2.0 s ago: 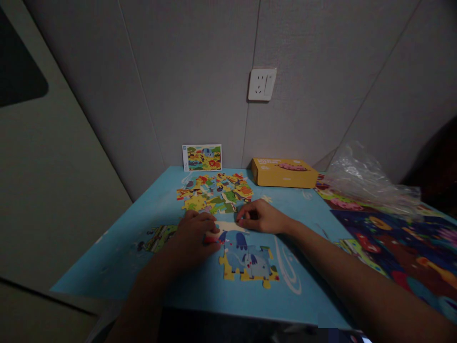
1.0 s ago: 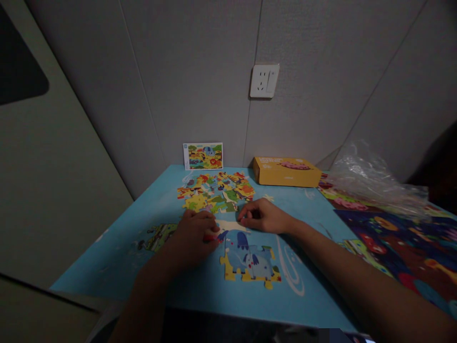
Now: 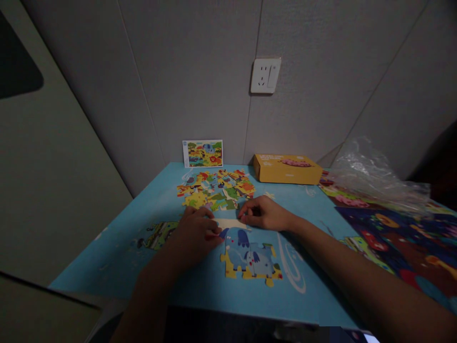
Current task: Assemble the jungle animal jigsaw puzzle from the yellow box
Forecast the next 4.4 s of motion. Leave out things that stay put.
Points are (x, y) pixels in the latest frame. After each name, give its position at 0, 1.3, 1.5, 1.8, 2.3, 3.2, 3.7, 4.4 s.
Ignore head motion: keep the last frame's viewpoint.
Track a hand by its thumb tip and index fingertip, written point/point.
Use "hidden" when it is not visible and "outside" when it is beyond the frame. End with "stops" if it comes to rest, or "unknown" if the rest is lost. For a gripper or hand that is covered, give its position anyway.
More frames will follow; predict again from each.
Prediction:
orange and yellow puzzle piece: hidden hidden (242, 188) (238, 191) (218, 179) hidden hidden hidden
left hand: (219, 239)/(219, 238) (221, 173)/(224, 172) (230, 192)/(233, 180) (236, 202)/(236, 187) (217, 185)/(215, 175) (220, 179)/(227, 176) (228, 183)/(232, 179) (221, 176)/(225, 169)
right hand: (240, 223)/(241, 222) (251, 188)/(252, 186) (243, 195)/(246, 185) (248, 196)/(245, 187) (245, 198)/(240, 187) (243, 201)/(242, 182) (242, 196)/(244, 178) (249, 189)/(254, 186)

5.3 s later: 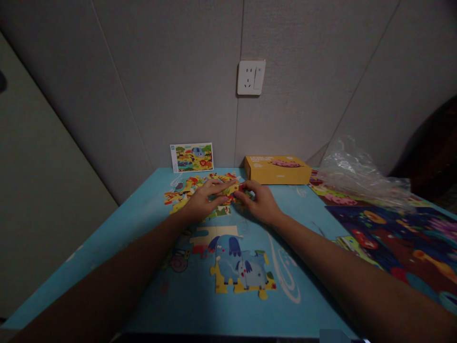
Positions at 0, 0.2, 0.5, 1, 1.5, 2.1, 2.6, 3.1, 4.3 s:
yellow puzzle piece with red pattern: (233, 192) (240, 194) (243, 196) hidden hidden hidden hidden hidden hidden
green treetop puzzle piece with cream edge: hidden (222, 200) (222, 200) (222, 200) (230, 196) (240, 195) hidden hidden hidden
green and yellow foliage puzzle piece: hidden hidden (214, 210) (214, 210) (214, 210) (214, 210) (218, 208) (219, 205) (235, 195)
left hand: (226, 198)/(234, 182) (219, 190)/(223, 173) (202, 184)/(204, 179) (226, 211)/(216, 197) (221, 199)/(225, 185) (214, 201)/(206, 200) (222, 202)/(219, 198) (219, 222)/(218, 199) (211, 196)/(202, 185)
right hand: (236, 192)/(238, 194) (246, 187)/(247, 191) (248, 190)/(253, 191) (242, 192)/(243, 190) (240, 193)/(237, 182) (250, 193)/(249, 183) (226, 217)/(224, 194) (228, 218)/(223, 194) (244, 195)/(240, 191)

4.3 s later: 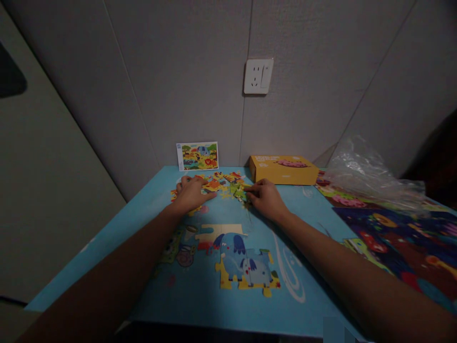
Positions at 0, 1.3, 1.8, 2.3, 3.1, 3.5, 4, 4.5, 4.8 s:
light blue puzzle piece with cream edge and green bush: hidden hidden (220, 187) (234, 192) (232, 201) (247, 220) (255, 230) (255, 235) (256, 236)
left hand: (215, 194)/(207, 184) (212, 193)/(207, 183) (226, 197)/(227, 173) (226, 191)/(229, 179) (231, 193)/(232, 190) (243, 212)/(245, 210) (240, 237)/(248, 222) (239, 230)/(251, 219) (239, 234)/(252, 219)
right hand: (249, 194)/(244, 190) (244, 191)/(241, 190) (238, 192)/(237, 178) (242, 189)/(240, 186) (235, 198)/(242, 201) (245, 219)/(257, 221) (253, 227)/(265, 235) (254, 232)/(266, 237) (253, 233)/(267, 236)

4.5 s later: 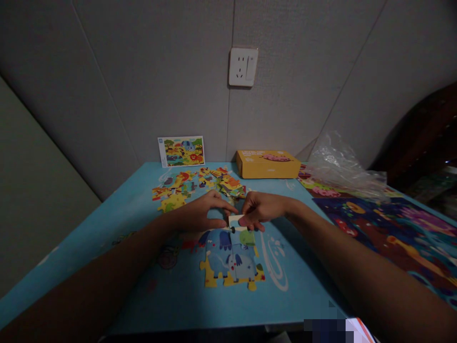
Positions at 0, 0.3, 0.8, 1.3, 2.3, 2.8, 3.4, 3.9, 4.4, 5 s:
left hand: (225, 226)/(237, 215) (226, 230)/(238, 214) (227, 233)/(233, 227) (228, 231)/(231, 239) (227, 228)/(231, 237) (226, 227)/(233, 235) (223, 222)/(229, 231) (221, 219)/(228, 229) (186, 182)/(172, 174) (189, 184)/(181, 172)

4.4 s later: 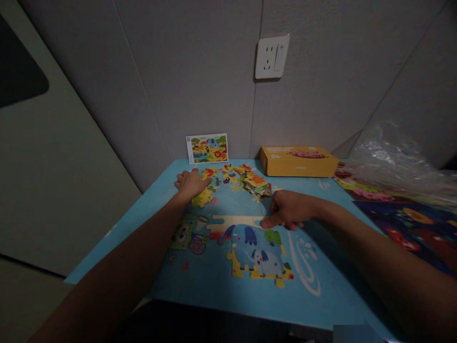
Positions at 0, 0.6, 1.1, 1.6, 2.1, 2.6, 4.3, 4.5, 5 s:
left hand: (211, 178)/(199, 170) (214, 179)/(207, 168) (222, 184)/(220, 172) (219, 186)/(220, 173) stops
right hand: (262, 228)/(287, 227) (262, 229)/(283, 226) (262, 229)/(284, 226) (263, 229)/(282, 227) (263, 229)/(282, 226) (263, 229)/(282, 226) (259, 193)/(274, 204) stops

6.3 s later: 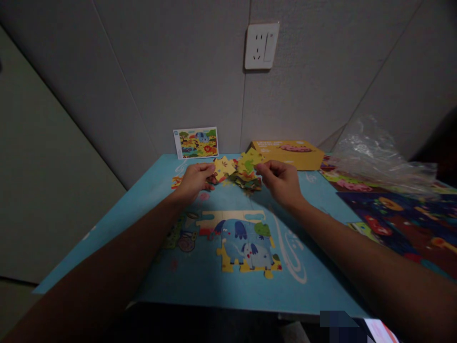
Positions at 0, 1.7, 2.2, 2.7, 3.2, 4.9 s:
orange animal puzzle piece: hidden (236, 178) (213, 176) hidden hidden hidden
left hand: (219, 167)/(217, 172) (229, 187)/(233, 181) (211, 172)/(211, 171) (213, 172)/(214, 178) (227, 187)/(232, 166) (208, 169)/(208, 174)
right hand: (255, 165)/(258, 177) (241, 192)/(238, 172) (242, 189)/(242, 169) (240, 194)/(241, 170) (242, 192)/(242, 172) (239, 195)/(241, 178)

